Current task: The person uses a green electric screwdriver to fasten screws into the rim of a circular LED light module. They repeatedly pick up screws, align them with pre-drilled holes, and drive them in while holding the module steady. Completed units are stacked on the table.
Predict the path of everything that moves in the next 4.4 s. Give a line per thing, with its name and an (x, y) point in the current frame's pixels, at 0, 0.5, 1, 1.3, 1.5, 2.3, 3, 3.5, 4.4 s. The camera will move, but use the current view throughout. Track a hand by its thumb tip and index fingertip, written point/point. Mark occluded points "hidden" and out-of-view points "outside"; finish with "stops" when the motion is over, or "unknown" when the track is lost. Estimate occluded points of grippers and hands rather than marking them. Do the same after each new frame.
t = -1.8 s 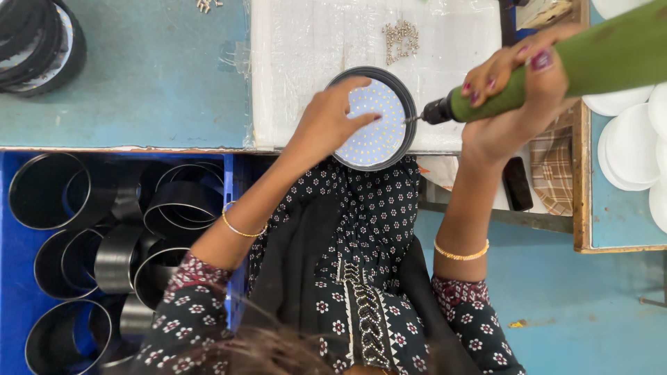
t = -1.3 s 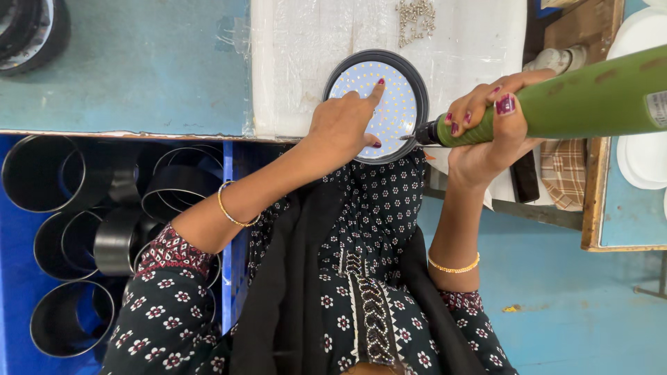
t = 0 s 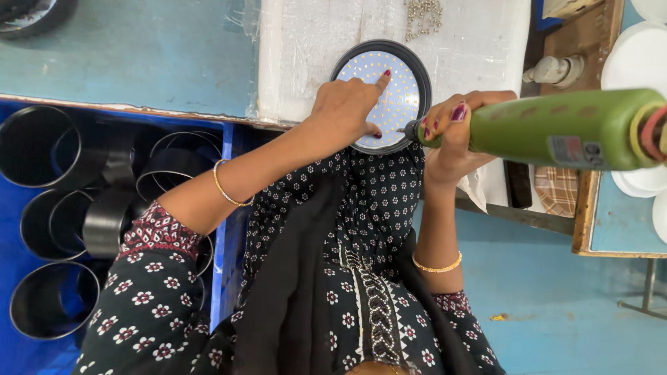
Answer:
green electric screwdriver: (542, 128) (550, 90) (567, 19) (575, 13) (555, 14) (543, 18) (572, 15) (572, 15) outside
small silver screw: (399, 130) (399, 128) (444, 109) (425, 104) (407, 106) (396, 104) (408, 94) (405, 97) (409, 78)
left hand: (378, 137)/(387, 69) (379, 128)/(390, 62) (365, 80)/(388, 40) (383, 59)/(401, 55) (380, 45)/(411, 56) (378, 44)/(416, 60) (403, 99)/(407, 92) (401, 104)/(401, 98) (378, 129)/(381, 73)
right hand: (461, 104)/(471, 104) (476, 80)/(496, 74) outside outside/(564, 5) outside outside/(513, 8) outside/(557, 13) outside/(551, 14) outside

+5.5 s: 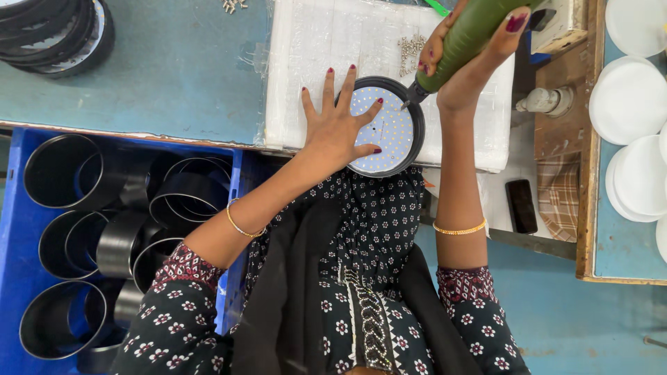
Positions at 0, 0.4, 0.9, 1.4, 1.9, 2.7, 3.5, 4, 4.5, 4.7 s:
green electric screwdriver: (466, 40) (467, 38) (467, 37) (530, 62) (523, 113) (522, 127) (527, 73) (523, 68) (529, 61) (533, 62)
small silver screw: (402, 108) (402, 107) (407, 107) (407, 135) (395, 158) (395, 160) (423, 125) (416, 121) stops
left hand: (378, 154)/(381, 105) (378, 153)/(380, 104) (376, 156)/(383, 106) (375, 159)/(381, 107) (377, 159)/(383, 108) (378, 159)/(384, 107) (377, 161)/(386, 111) (376, 161)/(387, 111) (408, 141)/(413, 100) (416, 134)/(419, 115)
right hand: (527, 31)/(454, 32) (528, 31)/(455, 30) (529, 30)/(459, 25) (587, 76)/(495, 61) (560, 156)/(476, 117) (544, 172)/(473, 123) (618, 89)/(526, 55) (578, 83)/(502, 60) (632, 78)/(521, 52) (650, 87)/(528, 54)

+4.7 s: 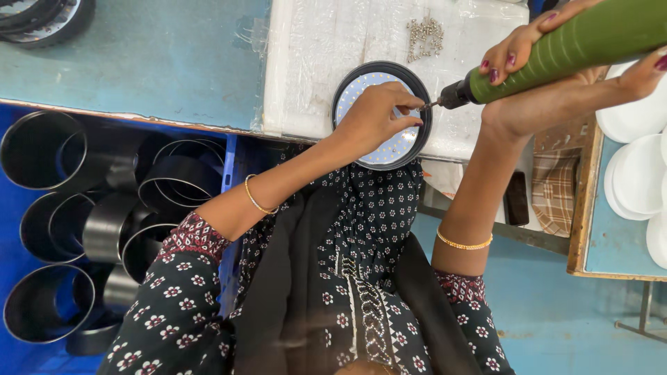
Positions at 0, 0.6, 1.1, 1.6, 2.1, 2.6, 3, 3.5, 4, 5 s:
green electric screwdriver: (552, 54) (549, 36) (523, 26) (526, 28) (526, 28) (510, 28) (513, 28) (537, 21) (597, 23) (546, 29)
left hand: (420, 124)/(423, 103) (415, 104)/(412, 97) (397, 99)/(408, 101) (391, 104)/(409, 101) (393, 102)/(412, 99) (391, 114)/(404, 90) (389, 115)/(403, 93) (394, 101)/(400, 89) (415, 17)/(413, 10) (406, 91)/(407, 66)
right hand: outside/(547, 44) (665, 50)/(538, 15) (591, 38)/(496, 21) (594, 44)/(493, 26) (589, 48)/(493, 24) (565, 42)/(479, 25) (575, 41)/(487, 24) (603, 43)/(506, 16) outside/(568, 12) outside/(562, 15)

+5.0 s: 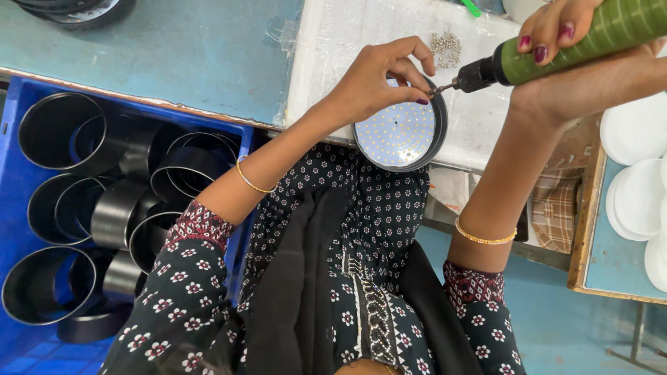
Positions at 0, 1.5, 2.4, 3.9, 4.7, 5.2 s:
green electric screwdriver: (568, 44) (488, 85) (426, 65) (598, 43) (588, 34) (588, 34)
round LED module with black rim: (400, 121) (398, 122) (399, 120) (398, 121) (389, 127) (387, 125)
small green blade tool: (471, 7) (471, 7) (471, 7) (471, 7) outside (398, 57)
small silver screw: (432, 92) (368, 136) (365, 136) hidden hidden hidden
left hand: (423, 97)/(426, 72) (370, 92)/(374, 88) (371, 91)/(376, 82) (369, 89)/(375, 73) (371, 87)/(375, 79) (391, 64)/(394, 56)
right hand: outside/(585, 30) (496, 126)/(426, 92) (459, 74)/(397, 72) outside/(597, 27) (464, 5)/(473, 3) (400, 77)/(402, 75)

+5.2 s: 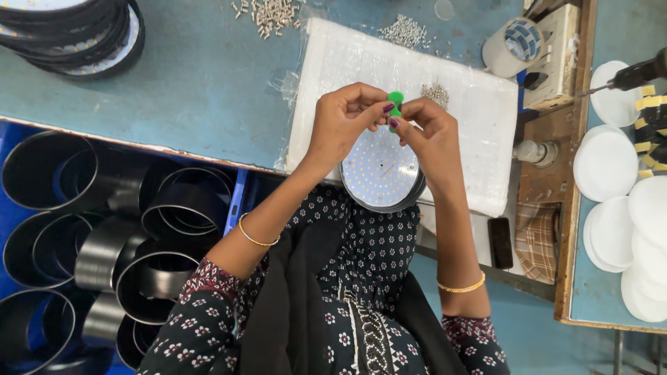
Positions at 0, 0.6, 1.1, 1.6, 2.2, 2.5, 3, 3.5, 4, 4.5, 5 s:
small green blade tool: (395, 107) (398, 123) (408, 136) (416, 146) (419, 135) (420, 141) (417, 141) (418, 140) (424, 141) (418, 144) (418, 144)
left hand: (386, 108)/(388, 100) (378, 125)/(375, 122) (362, 137)/(364, 125) stops
right hand: (394, 120)/(397, 118) (435, 112)/(431, 115) (407, 128)/(406, 127) (396, 137)/(398, 135) (396, 136)/(397, 132) (398, 136)/(399, 133) (398, 135)/(402, 134) (398, 134)/(400, 132) (404, 131)/(405, 133) (398, 133)/(403, 134) (398, 131)/(400, 137)

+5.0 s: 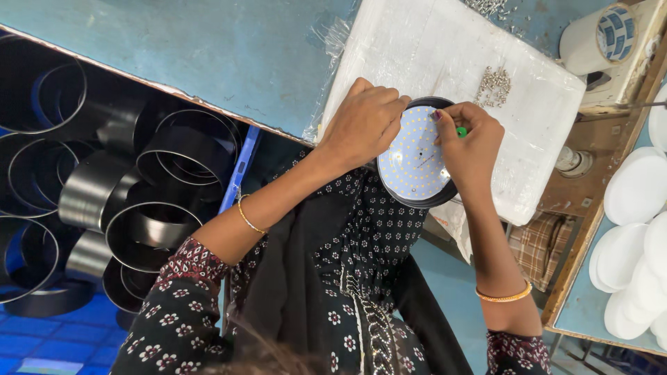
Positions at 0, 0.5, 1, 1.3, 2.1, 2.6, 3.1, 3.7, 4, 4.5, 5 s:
right hand: (440, 111)/(440, 118) (443, 112)/(442, 116) (443, 126)/(441, 119) (440, 127)/(440, 120) (434, 125)/(436, 121) (440, 116)/(443, 111) (439, 124)/(440, 120) (434, 125)/(436, 121) (431, 125)/(433, 122) (446, 116)/(447, 113) (440, 123)/(441, 120)

